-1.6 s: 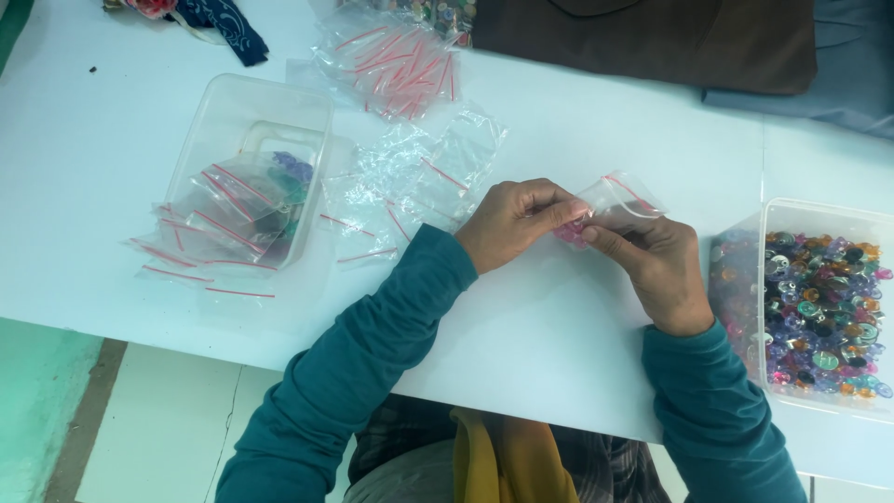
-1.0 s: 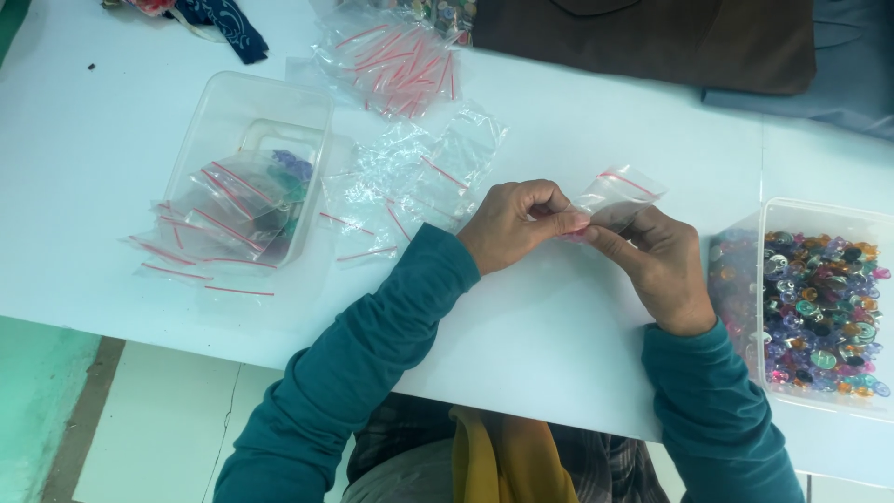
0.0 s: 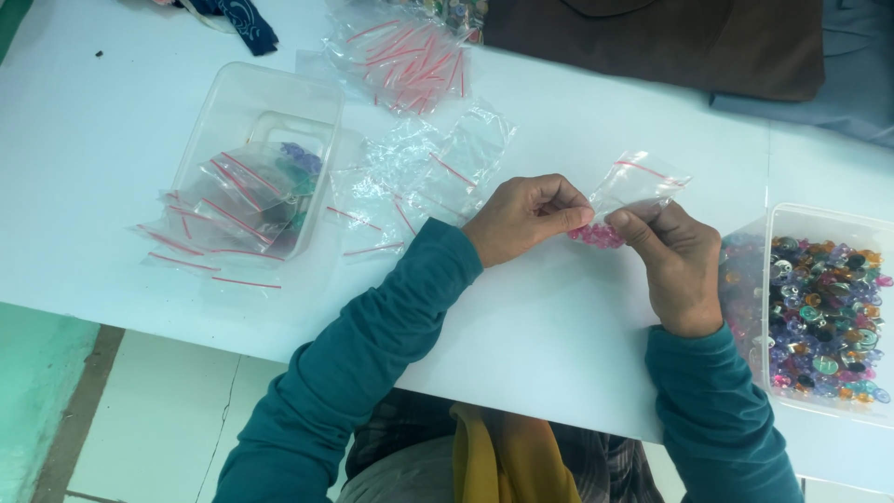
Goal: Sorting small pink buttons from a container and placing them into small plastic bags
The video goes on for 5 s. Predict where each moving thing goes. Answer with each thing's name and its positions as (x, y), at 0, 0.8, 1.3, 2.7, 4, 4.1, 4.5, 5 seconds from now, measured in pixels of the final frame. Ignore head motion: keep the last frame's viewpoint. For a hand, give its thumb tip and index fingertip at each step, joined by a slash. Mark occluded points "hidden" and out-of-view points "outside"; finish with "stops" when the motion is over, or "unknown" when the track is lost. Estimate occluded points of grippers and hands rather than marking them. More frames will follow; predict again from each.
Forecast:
small clear zip bag with pink buttons: (627, 200) (613, 205) (615, 195) (616, 202) (611, 237) (617, 234) (618, 199) (631, 198)
right hand: (608, 209)/(608, 223) (588, 221)/(594, 224) (602, 213)/(602, 218) (600, 220)/(601, 223) (597, 225)/(598, 232) (603, 224)/(604, 232) (606, 216)/(603, 227) (616, 206)/(605, 218)

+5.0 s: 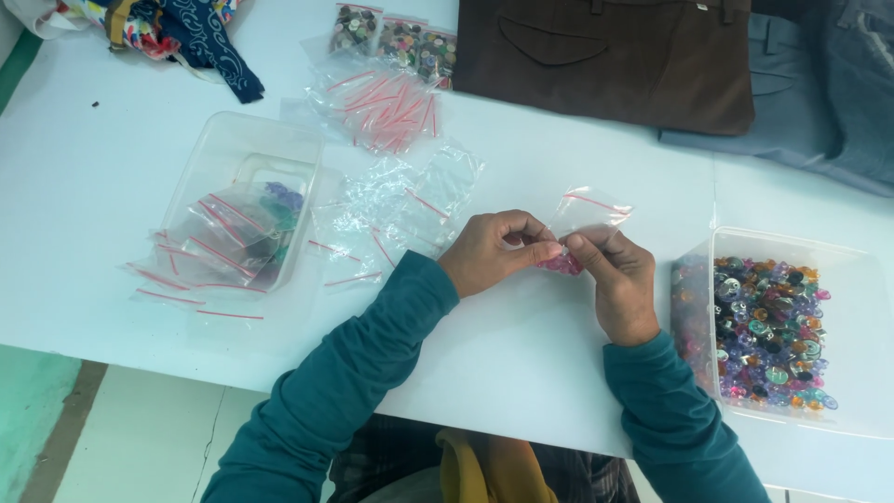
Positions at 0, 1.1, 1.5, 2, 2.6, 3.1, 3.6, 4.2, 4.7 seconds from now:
small clear zip bag with pink buttons: (584, 226) (569, 222) (570, 221) (571, 223) (573, 230) (560, 216) (553, 201) (556, 207) (563, 201)
left hand: (556, 251)/(551, 245) (553, 247)/(542, 248) (553, 243)/(543, 245) (555, 253)/(543, 251) (556, 260)/(547, 254) (544, 241)/(536, 242) (547, 225)/(534, 231) (539, 220)/(527, 220) (544, 230)/(535, 228)
right hand: (571, 234)/(563, 245) (561, 242)/(563, 256) (554, 245)/(557, 249) (562, 238)/(562, 247) (552, 234)/(555, 232) (549, 219)/(554, 223) (552, 206)/(554, 221) (546, 213)/(550, 227) (542, 222)/(546, 227)

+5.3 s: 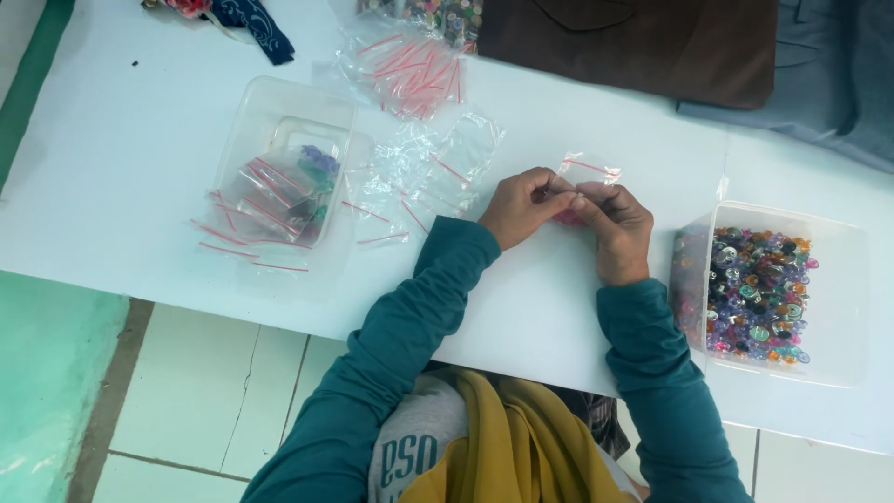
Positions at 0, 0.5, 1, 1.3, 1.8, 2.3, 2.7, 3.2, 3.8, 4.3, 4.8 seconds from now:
small clear zip bag with pink buttons: (584, 186) (579, 191) (576, 195) (577, 195) (585, 194) (585, 196) (580, 190) (574, 187) (564, 197) stops
right hand: (570, 196)/(576, 188) (587, 189)/(591, 194) (579, 190)/(584, 191) (579, 189)/(582, 191) (558, 203)/(560, 204) (539, 206)/(544, 198) (550, 199)/(548, 195) (567, 188)/(562, 205) (558, 202)/(556, 218) (555, 210)/(557, 226) (565, 200)/(565, 214)

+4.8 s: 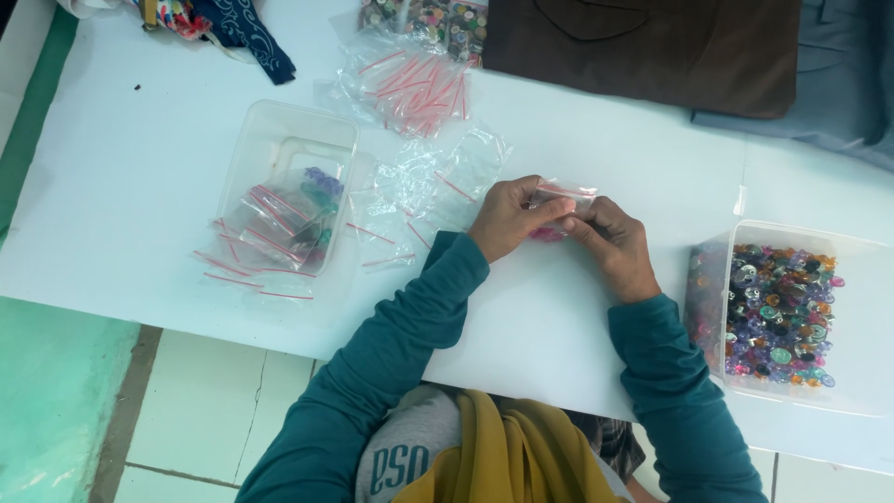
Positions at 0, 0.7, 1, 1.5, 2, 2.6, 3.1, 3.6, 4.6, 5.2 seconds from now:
small clear zip bag with pink buttons: (562, 210) (563, 219) (572, 223) (568, 220) (568, 219) (582, 214) (580, 224) (576, 232) stops
left hand: (569, 205)/(564, 206) (577, 215)/(575, 209) (581, 226)/(579, 218) (580, 217)/(578, 209) (573, 212)/(572, 208) (571, 207)/(568, 204) (578, 210)/(579, 193) (581, 219)/(578, 214) (581, 222)/(580, 221) (572, 205)/(572, 203)
right hand: (565, 217)/(567, 230) (540, 239)/(544, 243) (537, 242)/(541, 240) (577, 218)/(576, 228) (591, 207)/(590, 216) (600, 206)/(603, 215) (580, 220)/(592, 231) (599, 213)/(595, 220) (595, 215)/(593, 217) (539, 247)/(543, 241)

